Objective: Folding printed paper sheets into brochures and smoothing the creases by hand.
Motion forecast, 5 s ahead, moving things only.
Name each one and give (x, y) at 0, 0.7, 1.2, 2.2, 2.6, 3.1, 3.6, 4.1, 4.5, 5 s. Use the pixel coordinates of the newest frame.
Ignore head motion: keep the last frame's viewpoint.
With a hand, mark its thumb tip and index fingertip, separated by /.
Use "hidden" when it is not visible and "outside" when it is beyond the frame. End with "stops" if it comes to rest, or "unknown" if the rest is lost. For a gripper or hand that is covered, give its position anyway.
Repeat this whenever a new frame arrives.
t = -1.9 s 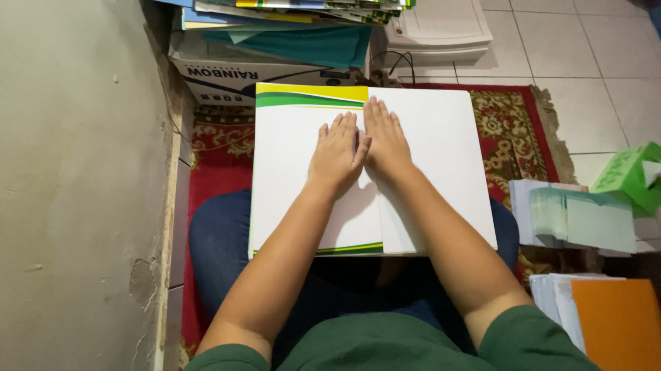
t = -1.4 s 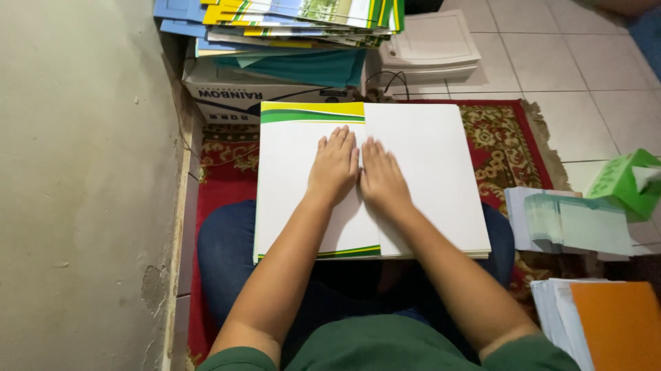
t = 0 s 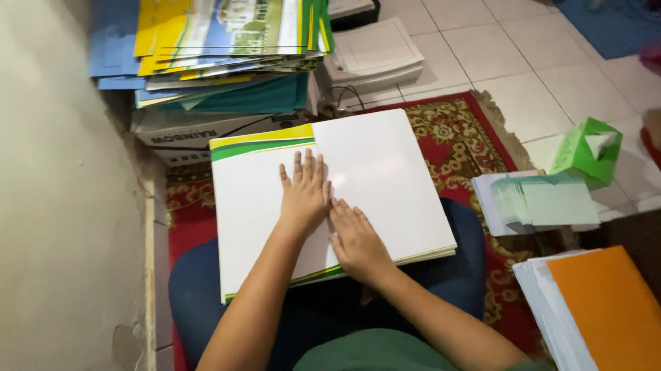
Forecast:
printed brochure sheet with yellow and green bands: (274, 208) (277, 195) (278, 194) (315, 208) (307, 156) (233, 43) stops
printed brochure sheet with yellow and green bands: (382, 185) (382, 185) (382, 185) (382, 185) (382, 185) (382, 185) (382, 185) (382, 185) (321, 193) (315, 195)
left hand: (329, 183)/(320, 157) (294, 182)/(301, 164) (345, 215)/(337, 244) (320, 250)/(316, 246) (306, 223)/(303, 201) (306, 222)/(299, 199) (311, 229)/(305, 205) (319, 211)/(312, 188) (320, 197)/(313, 173) (317, 199)/(312, 175)
right hand: (332, 235)/(329, 209) (326, 191)/(321, 197) (345, 223)/(333, 212) (410, 228)/(405, 205) (398, 166)/(391, 133) unknown

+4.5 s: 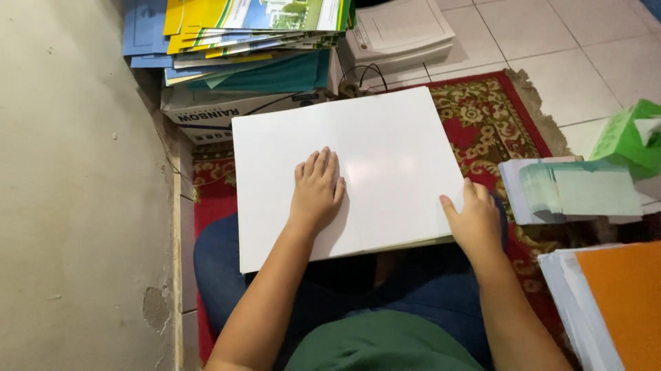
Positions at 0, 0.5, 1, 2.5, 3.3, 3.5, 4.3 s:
right hand: (441, 199)/(466, 182) (455, 190)/(459, 165) (450, 195)/(455, 172) (440, 227)/(450, 152) (438, 215)/(449, 151) (440, 214)/(451, 151) (459, 201)/(461, 172)

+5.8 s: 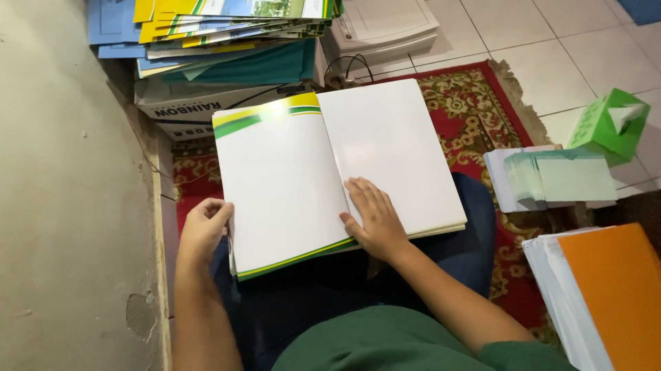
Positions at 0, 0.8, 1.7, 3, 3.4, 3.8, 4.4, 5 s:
left hand: (233, 205)/(230, 205) (318, 157)/(313, 137) (304, 144)/(298, 121) (312, 137)/(300, 122) (313, 140)/(301, 122) (310, 120)/(304, 102) (307, 131)/(298, 110) (301, 124)/(281, 109)
right hand: (341, 215)/(346, 185) (338, 220)/(339, 186) (319, 161)/(315, 132) (320, 182)/(321, 153) (327, 200)/(330, 168) (328, 197)/(330, 166) (323, 188)/(322, 156) (300, 130)/(296, 103)

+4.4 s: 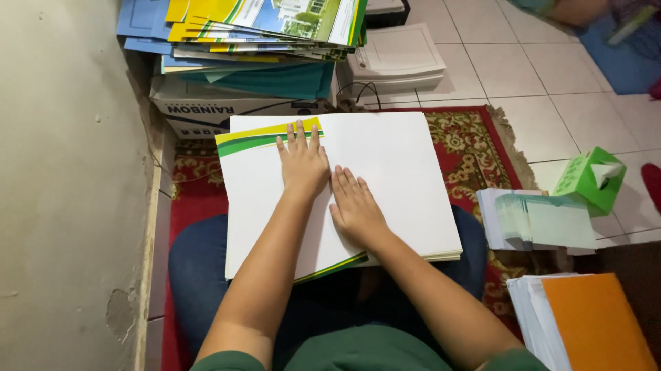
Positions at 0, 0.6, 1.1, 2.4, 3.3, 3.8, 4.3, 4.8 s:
left hand: (321, 148)/(314, 127) (317, 141)/(298, 124) (320, 139)/(300, 125) (317, 140)/(302, 129) (317, 140)/(302, 131) (321, 142)/(305, 132) (328, 147)/(322, 127) (327, 140)/(316, 121)
right hand: (331, 204)/(333, 174) (312, 146)/(311, 121) (317, 166)/(319, 136) (314, 159)/(314, 133) (311, 155)/(313, 128) (318, 177)/(321, 149) (338, 237)/(343, 204) (333, 228)/(339, 196)

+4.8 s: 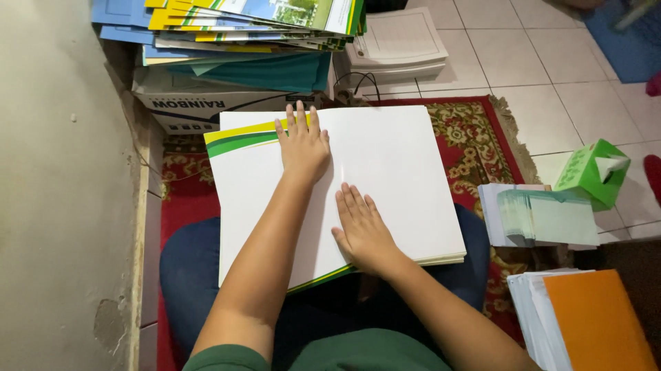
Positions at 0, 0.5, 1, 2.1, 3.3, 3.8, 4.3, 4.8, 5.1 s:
left hand: (325, 132)/(312, 111) (311, 132)/(298, 114) (313, 132)/(297, 115) (308, 132)/(298, 119) (326, 128)/(312, 109) (320, 140)/(303, 119) (308, 135)/(290, 117) (319, 144)/(303, 120) (336, 161)/(322, 134)
right hand: (333, 227)/(339, 193) (312, 149)/(312, 119) (311, 144)/(310, 116) (309, 151)/(310, 117) (337, 222)/(342, 190) (334, 209)/(335, 177) (308, 135)/(311, 110) (327, 185)/(325, 151) (338, 230)/(342, 195)

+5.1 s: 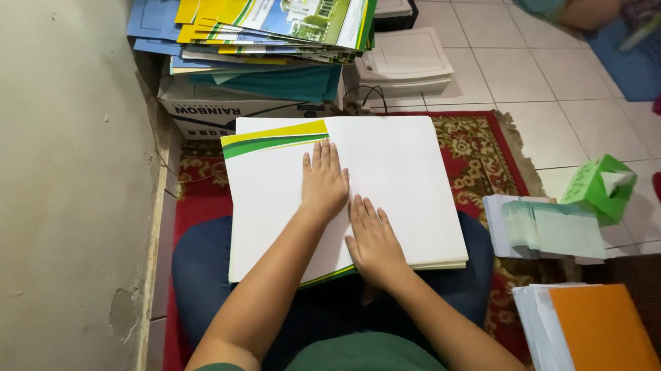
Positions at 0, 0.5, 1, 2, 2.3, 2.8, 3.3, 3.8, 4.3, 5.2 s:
printed brochure sheet with yellow and green bands: (289, 201) (292, 199) (296, 210) (389, 150) (435, 47) (269, 10) (282, 8) stops
brochure sheet with plain white back: (387, 191) (387, 191) (387, 191) (387, 191) (387, 191) (387, 191) (387, 191) (387, 191) (387, 191) (353, 188)
left hand: (346, 171)/(333, 147) (337, 129)/(318, 108) (352, 214)/(345, 185) (318, 175)/(316, 147) (314, 159)/(303, 139) (317, 152)/(301, 130) (344, 173)/(340, 139) (361, 199)/(357, 174) (355, 200)/(357, 177) (354, 199)/(358, 177)
right hand: (346, 236)/(351, 203) (351, 238)/(355, 206) (354, 243)/(357, 212) (436, 194)/(433, 189) (485, 116)/(478, 133) (320, 47)/(311, 28) (362, 176)/(332, 163) (387, 210)/(381, 193) (435, 212)/(452, 200) (457, 201)/(462, 189)

